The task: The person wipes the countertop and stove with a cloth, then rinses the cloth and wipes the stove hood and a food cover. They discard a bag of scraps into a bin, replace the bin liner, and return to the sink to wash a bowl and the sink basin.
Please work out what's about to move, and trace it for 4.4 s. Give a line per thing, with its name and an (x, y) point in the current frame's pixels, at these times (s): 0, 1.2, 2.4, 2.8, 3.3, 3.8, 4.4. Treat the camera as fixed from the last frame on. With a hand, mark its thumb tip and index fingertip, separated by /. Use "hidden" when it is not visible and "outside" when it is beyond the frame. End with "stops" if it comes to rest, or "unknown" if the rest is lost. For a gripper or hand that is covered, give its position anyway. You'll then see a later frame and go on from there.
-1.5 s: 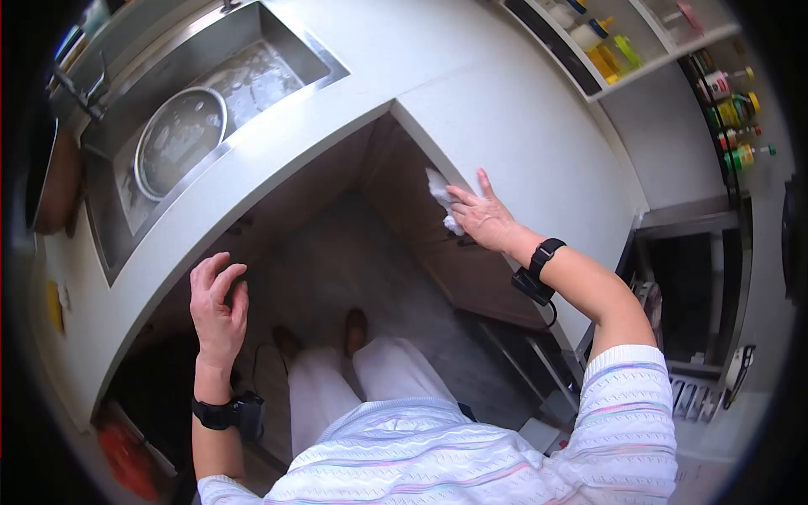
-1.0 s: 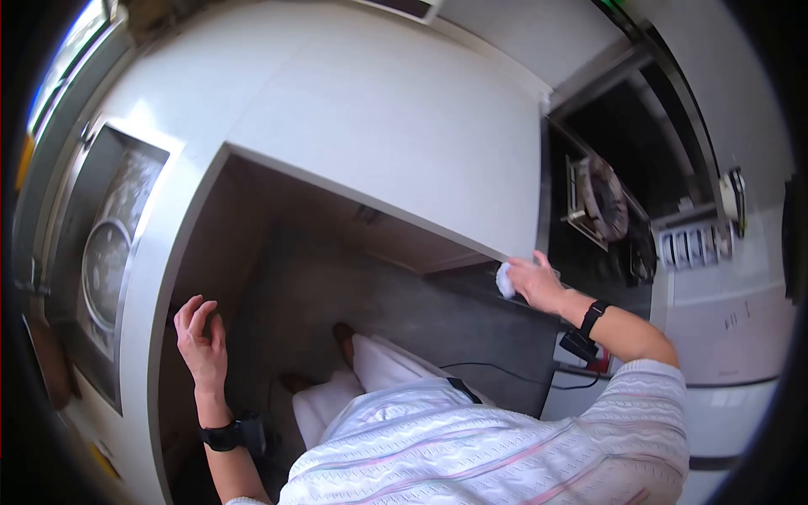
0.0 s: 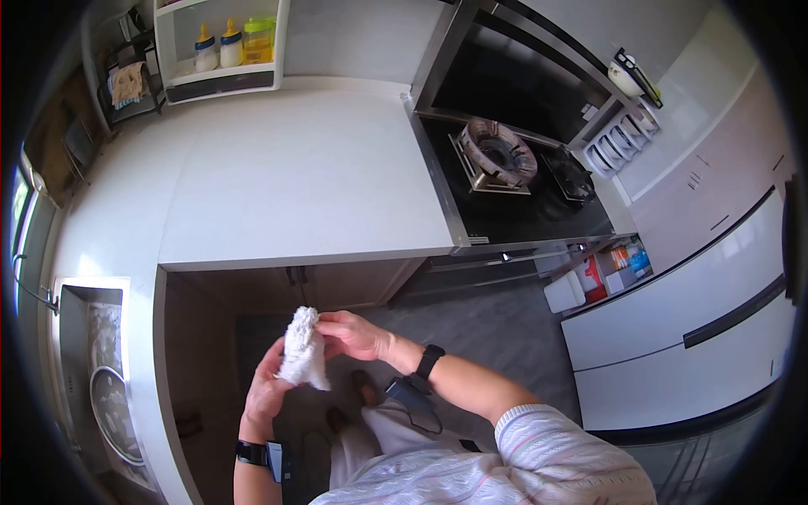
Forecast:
white cleaning cloth: (303, 350) (437, 223) (412, 131) (422, 167) (535, 235) (464, 244) (175, 461)
left hand: (300, 380)/(294, 339) (412, 231)/(399, 210) (321, 204)/(321, 193) (322, 207)/(321, 199) (362, 249)/(360, 238) (356, 354)/(357, 343) (181, 464)/(169, 448)
right hand: (315, 324)/(301, 328) (443, 235)/(443, 210) (405, 126)/(417, 117) (415, 180)/(420, 161) (544, 247)/(542, 233) (465, 262)/(460, 246) (150, 437)/(157, 443)

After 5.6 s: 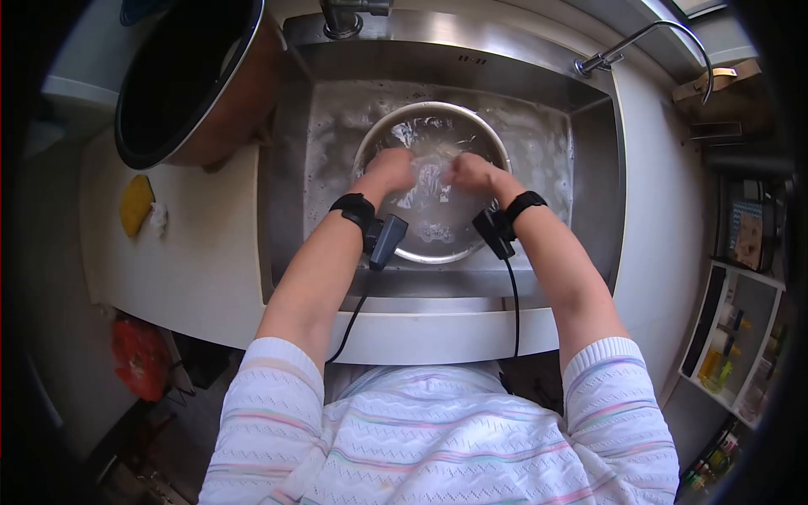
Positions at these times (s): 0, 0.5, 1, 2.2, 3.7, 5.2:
white cleaning cloth: (432, 177) (432, 170) (443, 177) (451, 199) hidden hidden
left hand: (403, 176)/(412, 164) (391, 140)/(394, 132) (442, 196)/(440, 151) (433, 175)/(446, 185) (440, 249)/(434, 236) (423, 237)/(423, 231)
right hand: (448, 182)/(454, 180) (476, 140)/(475, 146) (438, 176)/(440, 179) (472, 204)/(460, 196) (439, 216)/(436, 201) (428, 217)/(431, 208)

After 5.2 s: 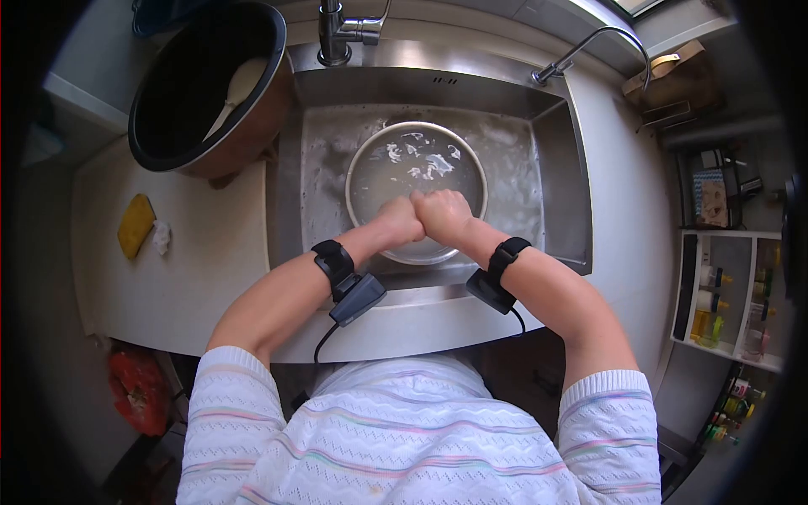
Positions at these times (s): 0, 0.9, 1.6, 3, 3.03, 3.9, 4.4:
white cleaning cloth: hidden (452, 227) (578, 420) outside outside outside (693, 468)
left hand: (418, 233)/(417, 230) (450, 199)/(449, 214) (580, 418)/(587, 397) outside outside (598, 482)/(593, 481) (606, 467)/(602, 467)
right hand: (421, 217)/(422, 208) (489, 226)/(483, 226) (589, 428)/(590, 419) outside outside outside (693, 467)/(689, 466)

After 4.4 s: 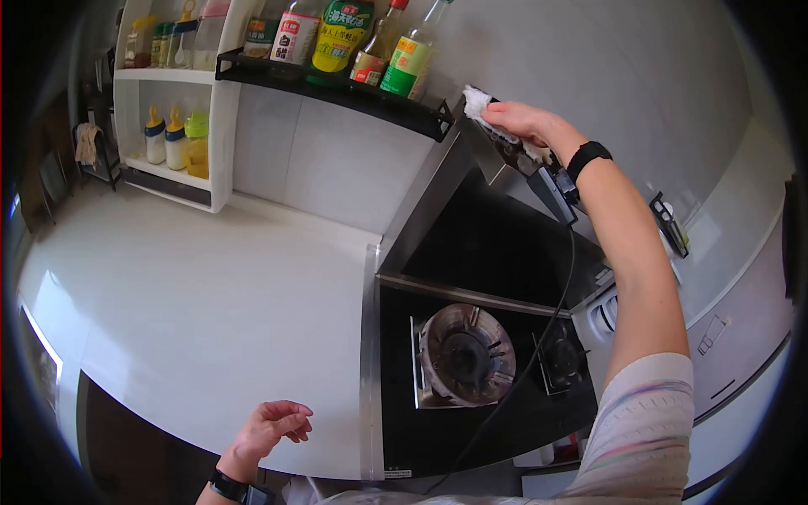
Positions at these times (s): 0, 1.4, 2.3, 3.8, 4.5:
white cleaning cloth: (486, 114) (618, 250) (630, 337) (590, 342) (652, 358)
left hand: (303, 414)/(311, 416) (469, 436)/(465, 432) (517, 452)/(512, 450) (517, 417)/(513, 417) (627, 370)/(626, 366)
right hand: (481, 116)/(480, 127) (629, 273)/(631, 266) (650, 333)/(645, 333) (608, 313)/(600, 312) (659, 348)/(653, 347)

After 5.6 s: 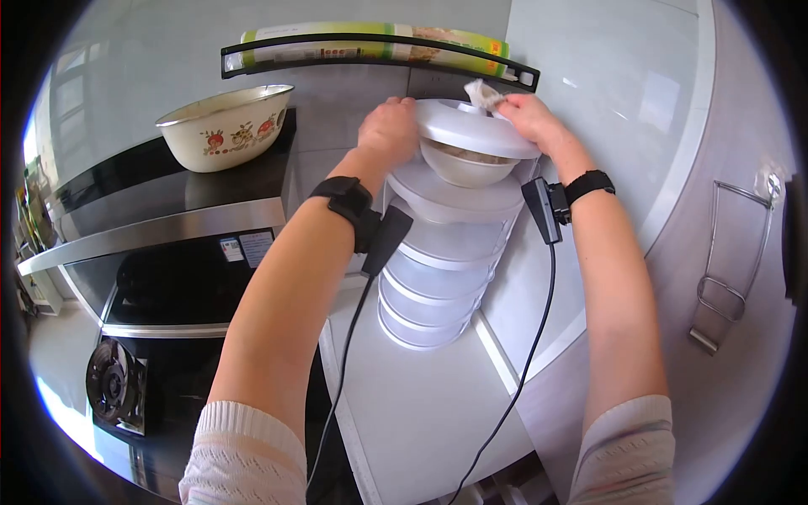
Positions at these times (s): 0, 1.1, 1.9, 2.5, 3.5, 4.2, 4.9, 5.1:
white cleaning cloth: (486, 96) (493, 106) (517, 117) (511, 135) (402, 380) (302, 277) (272, 329) (217, 334)
left hand: (404, 124)/(409, 106) (398, 130)/(404, 108) (400, 126)/(406, 111) (397, 126)/(398, 120) (343, 450)/(353, 437) (204, 490)/(209, 480) (190, 484)/(191, 472) (174, 485)/(175, 475)
right hand: (495, 98)/(496, 103) (502, 115)/(503, 122) (519, 115)/(520, 123) (521, 141)/(518, 143) (424, 352)/(407, 349) (297, 269)/(302, 271) (261, 328)/(266, 327) (211, 337)/(220, 338)

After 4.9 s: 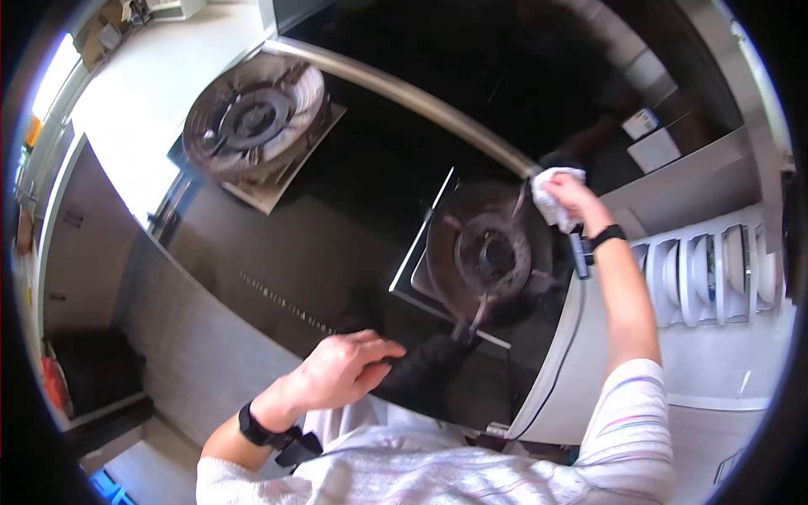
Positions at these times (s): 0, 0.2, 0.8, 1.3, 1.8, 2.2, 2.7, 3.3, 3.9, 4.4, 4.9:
white cleaning cloth: (553, 194) (498, 153) (246, 274) (195, 367) (264, 260) (534, 364) (584, 431) (582, 419) (520, 458) (539, 438) (531, 438)
left hand: (384, 372)/(402, 353) (337, 361)/(352, 345) (186, 320)/(192, 307) (165, 343)/(164, 317) (308, 276)/(281, 242) (538, 391)/(556, 366) (571, 457)/(586, 449) (567, 443)/(588, 435) (437, 462)/(451, 452) (412, 465)/(417, 456) (419, 461)/(425, 452)
right hand: (544, 184)/(543, 186) (488, 151)/(494, 158) (232, 327)/(232, 327) (208, 390)/(197, 378) (463, 481)/(460, 468) outside/(476, 504) outside outside/(483, 497) (537, 467)/(537, 460) (544, 433)/(547, 426) (542, 435)/(546, 430)

